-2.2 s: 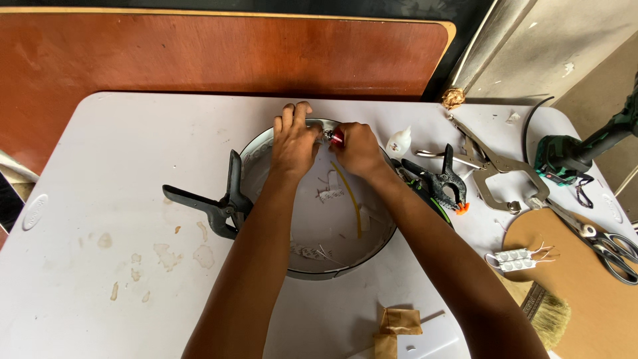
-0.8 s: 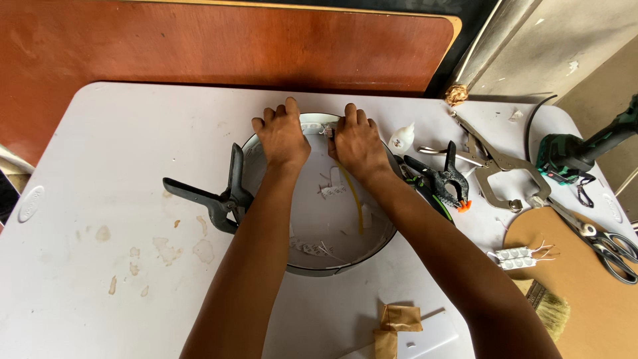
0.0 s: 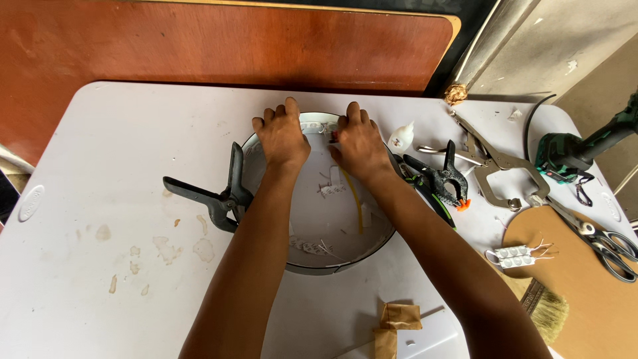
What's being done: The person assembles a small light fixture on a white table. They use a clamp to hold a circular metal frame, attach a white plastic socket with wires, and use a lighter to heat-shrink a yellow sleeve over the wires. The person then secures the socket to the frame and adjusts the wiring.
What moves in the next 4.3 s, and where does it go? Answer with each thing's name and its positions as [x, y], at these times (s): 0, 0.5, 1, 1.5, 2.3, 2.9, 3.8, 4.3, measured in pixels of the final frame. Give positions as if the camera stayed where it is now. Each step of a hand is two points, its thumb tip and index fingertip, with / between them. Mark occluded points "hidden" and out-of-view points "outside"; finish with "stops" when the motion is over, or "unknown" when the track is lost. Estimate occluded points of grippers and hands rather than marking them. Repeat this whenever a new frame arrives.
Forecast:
red lighter: [335, 136] [331, 137] [330, 143] [335, 166] [333, 137] [354, 126] [346, 133] [348, 135]
left hand: [298, 136]/[296, 116] [299, 136]/[297, 116] [296, 136]/[296, 116] [293, 133]/[295, 115] [297, 136]/[298, 116] [326, 127]/[325, 128] stops
right hand: [332, 151]/[345, 128] [334, 138]/[332, 128] [336, 139]/[336, 131] [327, 177]/[338, 177] [336, 140]/[329, 130] [340, 141]/[357, 128] [351, 137]/[345, 127] [345, 143]/[348, 132]

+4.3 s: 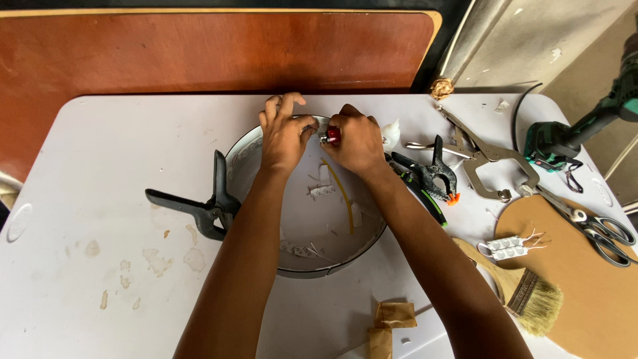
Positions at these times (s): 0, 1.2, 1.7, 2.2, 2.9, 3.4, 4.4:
red lighter: [332, 135] [331, 134] [330, 132] [328, 134] [325, 137] [320, 144] [324, 174]
right hand: [329, 143]/[331, 132] [326, 142]/[344, 134] [325, 142]/[344, 133] [327, 139]/[343, 134] [328, 140]/[321, 121] [330, 131]/[326, 128] [316, 185]/[329, 180]

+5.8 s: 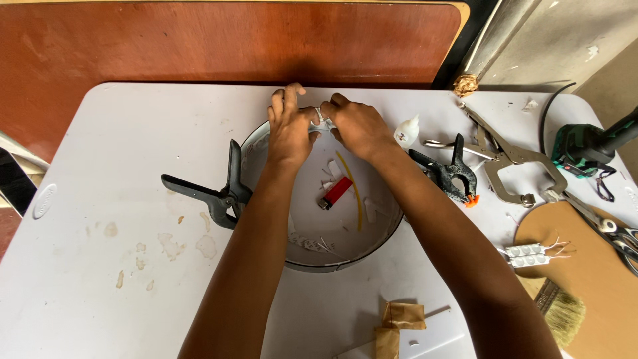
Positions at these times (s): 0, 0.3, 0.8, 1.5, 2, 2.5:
yellow heat-shrink sleeve: [355, 188] [355, 188] [355, 188] [353, 152] [363, 119] [329, 160]
left hand: [316, 135]/[315, 128] [314, 133]/[312, 130] [312, 131]/[314, 124] [356, 142]/[348, 119] [353, 127]/[357, 124] [327, 155]/[330, 151]
right hand: [336, 130]/[329, 116] [333, 125]/[329, 121] [341, 162]/[344, 159] [359, 122]/[365, 105] [440, 137]/[446, 131] [413, 207]/[431, 187]

